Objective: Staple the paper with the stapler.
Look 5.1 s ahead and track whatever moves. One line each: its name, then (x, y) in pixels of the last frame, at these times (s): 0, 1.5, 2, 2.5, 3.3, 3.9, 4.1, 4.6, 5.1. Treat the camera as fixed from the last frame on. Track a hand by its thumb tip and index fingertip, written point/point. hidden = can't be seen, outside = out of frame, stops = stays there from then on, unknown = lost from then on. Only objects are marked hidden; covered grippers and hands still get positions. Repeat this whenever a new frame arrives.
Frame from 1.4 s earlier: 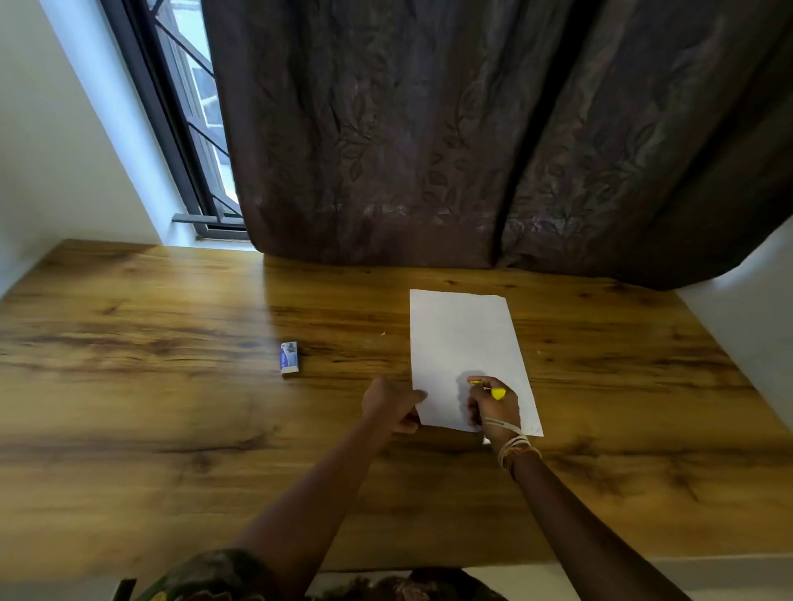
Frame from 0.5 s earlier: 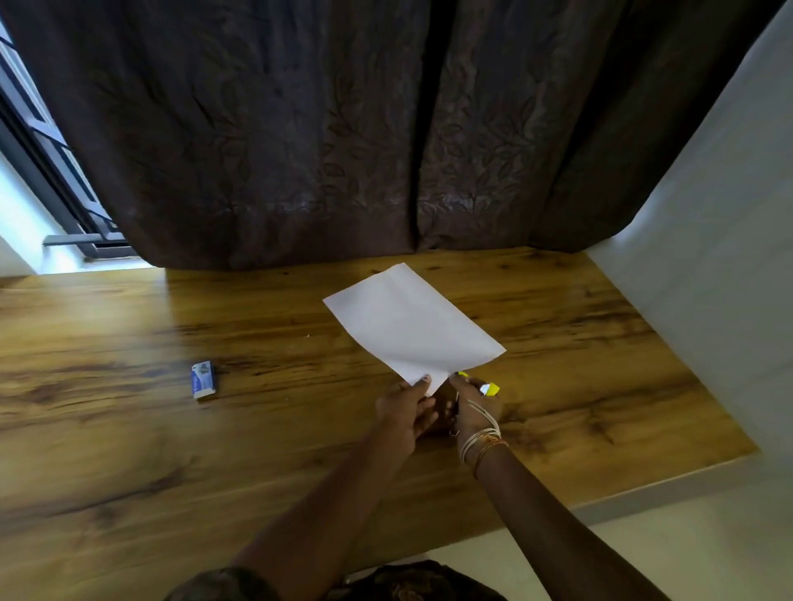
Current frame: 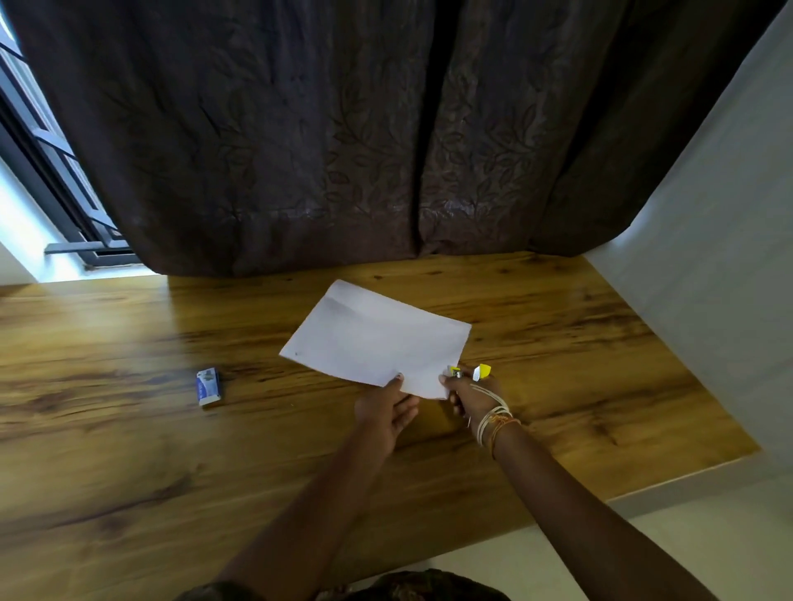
white paper sheets: (378, 340) (352, 340) (356, 339) (359, 337) (364, 340) (364, 339) stops
yellow and metal stapler: (467, 378) (446, 401) (443, 391) (434, 397) (449, 403) stops
left hand: (404, 378)/(396, 386) (415, 396)/(403, 383) (417, 398)/(405, 384) (418, 397)/(404, 381) (420, 397)/(413, 390) (420, 396)/(413, 390) (419, 395)/(412, 387) (421, 395)/(413, 386) (417, 387)/(408, 381)
right hand: (441, 379)/(445, 380) (437, 416)/(455, 416) (439, 403)/(442, 397) (414, 390)/(422, 400) (424, 378)/(423, 401) (421, 383)/(423, 401) (421, 383)/(422, 400) (417, 380)/(421, 397) (434, 370)/(423, 401)

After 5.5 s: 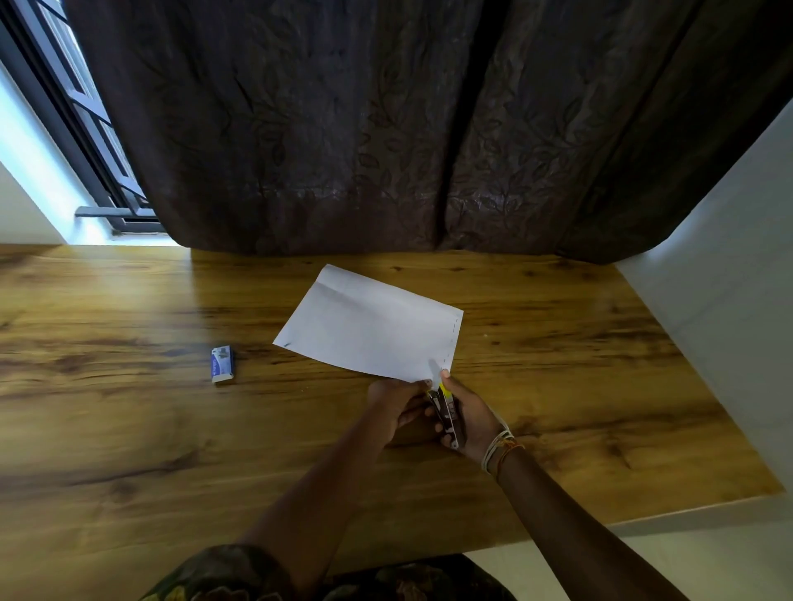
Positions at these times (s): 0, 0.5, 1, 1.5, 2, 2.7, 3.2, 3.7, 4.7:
yellow and metal stapler: (447, 413) (440, 396) (435, 396) (434, 389) (426, 403) (425, 398) (421, 397) (424, 390) (426, 398)
left hand: (430, 387)/(419, 380) (425, 383)/(416, 382) (426, 382)/(416, 380) (429, 386)/(416, 381) (429, 383)/(419, 377) (420, 374)/(414, 377) stops
right hand: (438, 372)/(423, 402) (437, 405)/(441, 405) (437, 407)/(450, 413) (439, 397)/(444, 394) (443, 371)/(424, 402) (436, 367)/(427, 389) (439, 367)/(423, 390) (431, 359)/(424, 386) (430, 368)/(420, 378)

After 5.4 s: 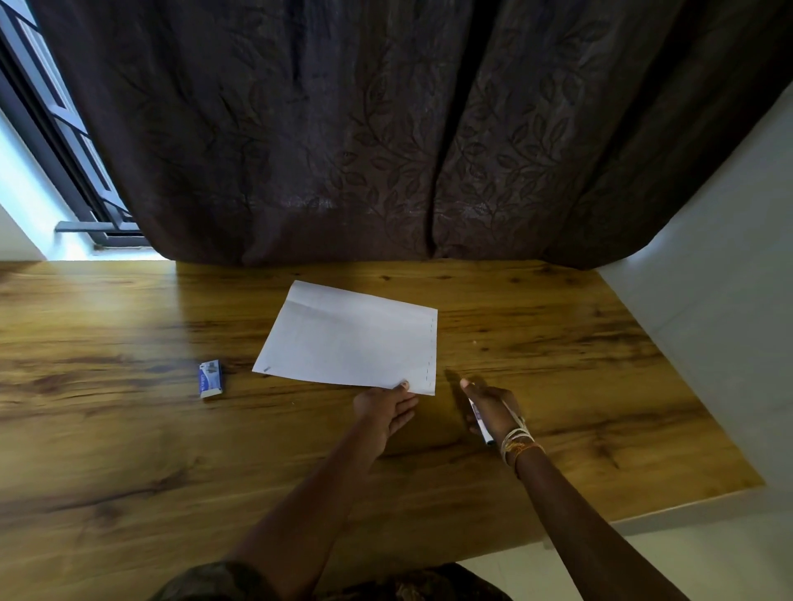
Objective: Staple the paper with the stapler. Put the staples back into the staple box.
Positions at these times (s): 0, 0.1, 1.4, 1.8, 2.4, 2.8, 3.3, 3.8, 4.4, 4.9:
yellow and metal stapler: (478, 415) (482, 402) (494, 395) (494, 395) (494, 395) (494, 395) (482, 399) (473, 402) (316, 383) (232, 350)
left hand: (408, 388)/(397, 385) (408, 387)/(398, 386) (401, 381)/(398, 387) (397, 380)/(392, 384) (392, 383)/(388, 380) (392, 409)/(400, 403) (390, 413)/(399, 404) (384, 435)/(391, 410) (290, 440)/(281, 466) (160, 409)/(162, 418)
right hand: (460, 381)/(465, 395) (459, 393)/(472, 393) (414, 390)/(415, 391) (415, 396)/(417, 389) (416, 392)/(419, 383) (437, 403)/(425, 400) (453, 408)/(471, 374) (465, 400)/(480, 393) (311, 373)/(324, 360) (229, 349)/(246, 344)

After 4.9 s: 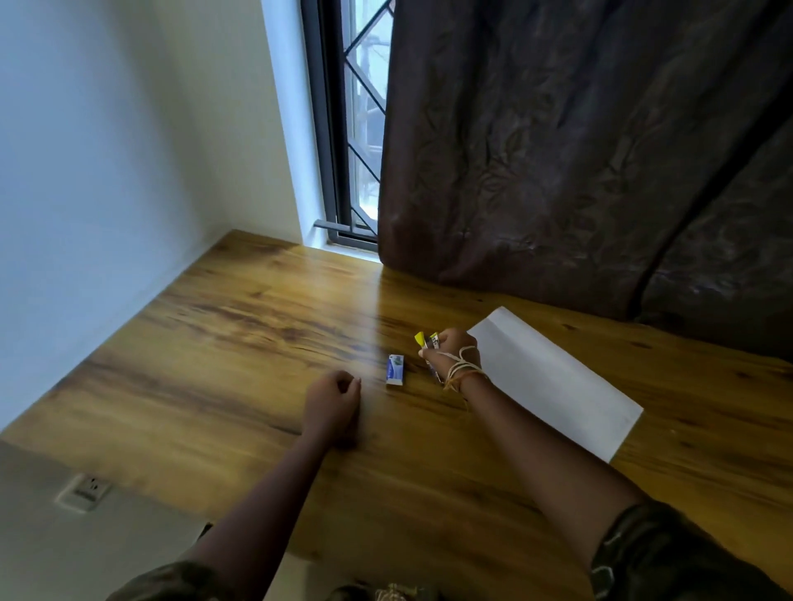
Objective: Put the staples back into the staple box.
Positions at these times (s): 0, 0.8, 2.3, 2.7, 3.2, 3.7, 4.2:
yellow and metal stapler: (431, 351) (409, 322) stops
small blue staple box: (395, 369) (395, 366) (384, 354) (386, 356) (386, 356) (390, 361) (393, 345)
left hand: (356, 381)/(355, 388) (357, 360)/(362, 344) (373, 341)/(385, 335) (375, 342)/(386, 336) (378, 341)/(389, 334) (384, 345)/(398, 348) (381, 363)/(382, 347)
right hand: (418, 349)/(431, 350) (380, 374)/(401, 357) (394, 369)/(392, 357) (395, 374)/(393, 361) (396, 372)/(395, 364) (389, 370)/(389, 335) (407, 354)/(409, 329)

